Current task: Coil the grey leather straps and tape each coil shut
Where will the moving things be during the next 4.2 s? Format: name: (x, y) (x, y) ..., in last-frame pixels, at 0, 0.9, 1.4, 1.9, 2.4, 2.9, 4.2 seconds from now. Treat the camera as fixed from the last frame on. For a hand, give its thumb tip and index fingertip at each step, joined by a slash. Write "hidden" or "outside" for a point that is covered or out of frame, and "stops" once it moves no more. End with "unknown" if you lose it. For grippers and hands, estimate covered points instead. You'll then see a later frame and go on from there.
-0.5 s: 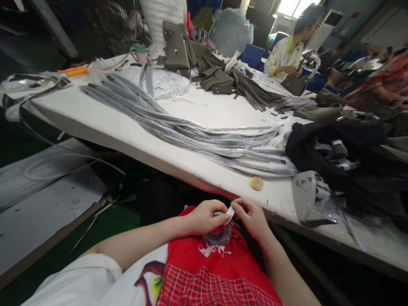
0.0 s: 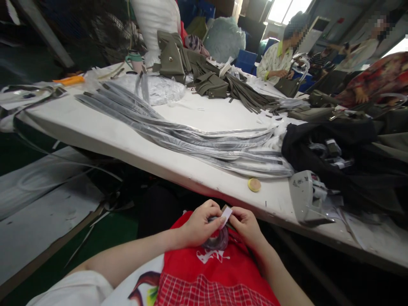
short beige paper strip: hidden hidden (218, 250) (216, 247) (218, 247) (217, 242) (286, 193)
left hand: (225, 219)/(222, 226) (229, 236)/(231, 230) (231, 235)/(231, 231) (225, 235)/(231, 225) (226, 234)/(231, 224) (226, 230)/(227, 220) (225, 220)/(222, 215)
right hand: (226, 215)/(224, 221) (231, 216)/(234, 227) (233, 217)/(235, 229) (237, 214)/(233, 205) (237, 219)/(230, 211) (240, 217)/(238, 215) (225, 214)/(227, 215)

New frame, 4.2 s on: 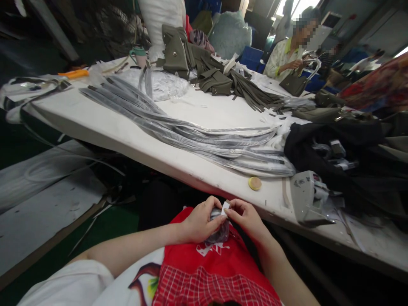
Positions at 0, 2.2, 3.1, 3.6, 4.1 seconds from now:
coiled grey leather strap: (217, 226) (234, 190) (229, 191) (240, 190) (375, 156)
left hand: (224, 216)/(222, 212) (242, 195)/(239, 187) (235, 191)/(233, 186) unknown
right hand: (225, 210)/(226, 211) (298, 224)/(291, 226) (233, 197)/(230, 204) (233, 195)/(224, 191) (350, 160)/(366, 161)

